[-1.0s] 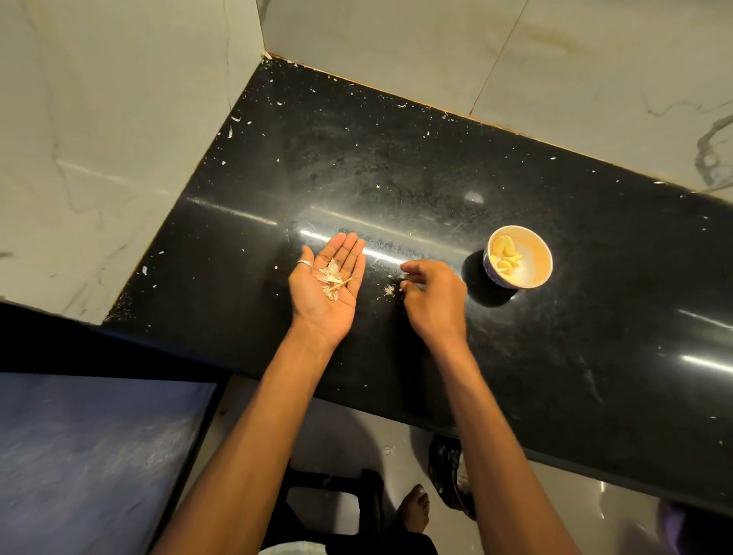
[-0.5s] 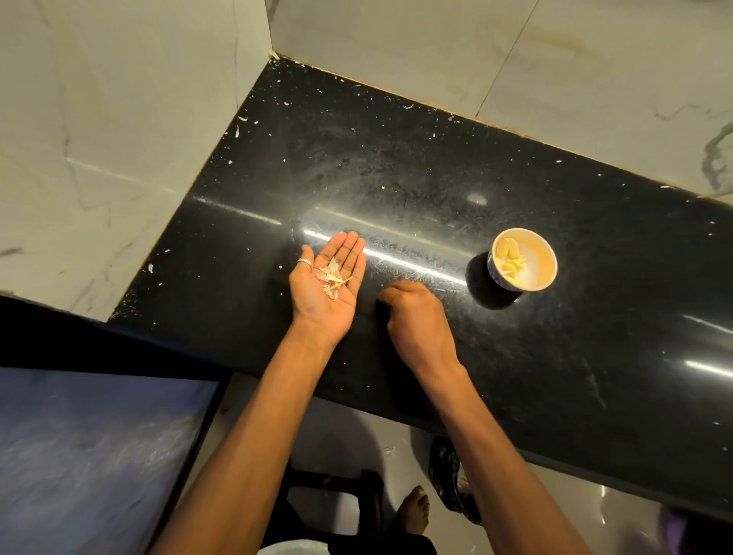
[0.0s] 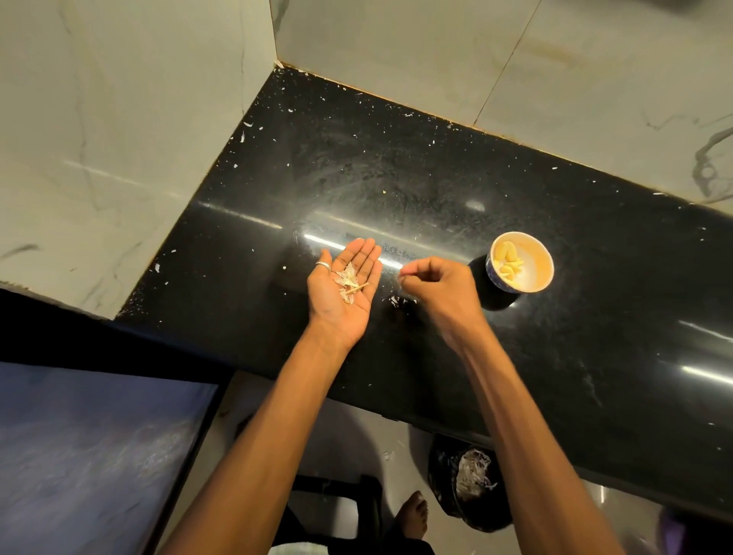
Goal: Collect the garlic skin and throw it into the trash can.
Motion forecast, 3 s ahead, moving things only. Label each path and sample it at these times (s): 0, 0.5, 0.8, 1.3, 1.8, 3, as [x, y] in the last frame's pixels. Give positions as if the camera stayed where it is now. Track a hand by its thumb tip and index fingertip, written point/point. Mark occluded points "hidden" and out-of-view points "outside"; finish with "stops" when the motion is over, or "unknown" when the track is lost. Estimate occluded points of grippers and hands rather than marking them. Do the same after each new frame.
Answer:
bunch of papery garlic skins: [348, 283] [356, 284] [345, 284] [341, 281] [337, 277] [398, 299]
small garlic skin scraps: [395, 301] [395, 301] [395, 301] [389, 298] [388, 296] [443, 284]
left hand: [328, 251]/[366, 246] [335, 253]/[373, 248] [327, 253]/[366, 246] [321, 251]/[359, 242] [316, 245]/[355, 237] [380, 261]/[422, 256]
right hand: [401, 284]/[402, 276] [412, 266]/[399, 256] [418, 322]/[404, 308] [399, 301]/[392, 283] [389, 297]/[395, 285] [435, 283]/[423, 267]

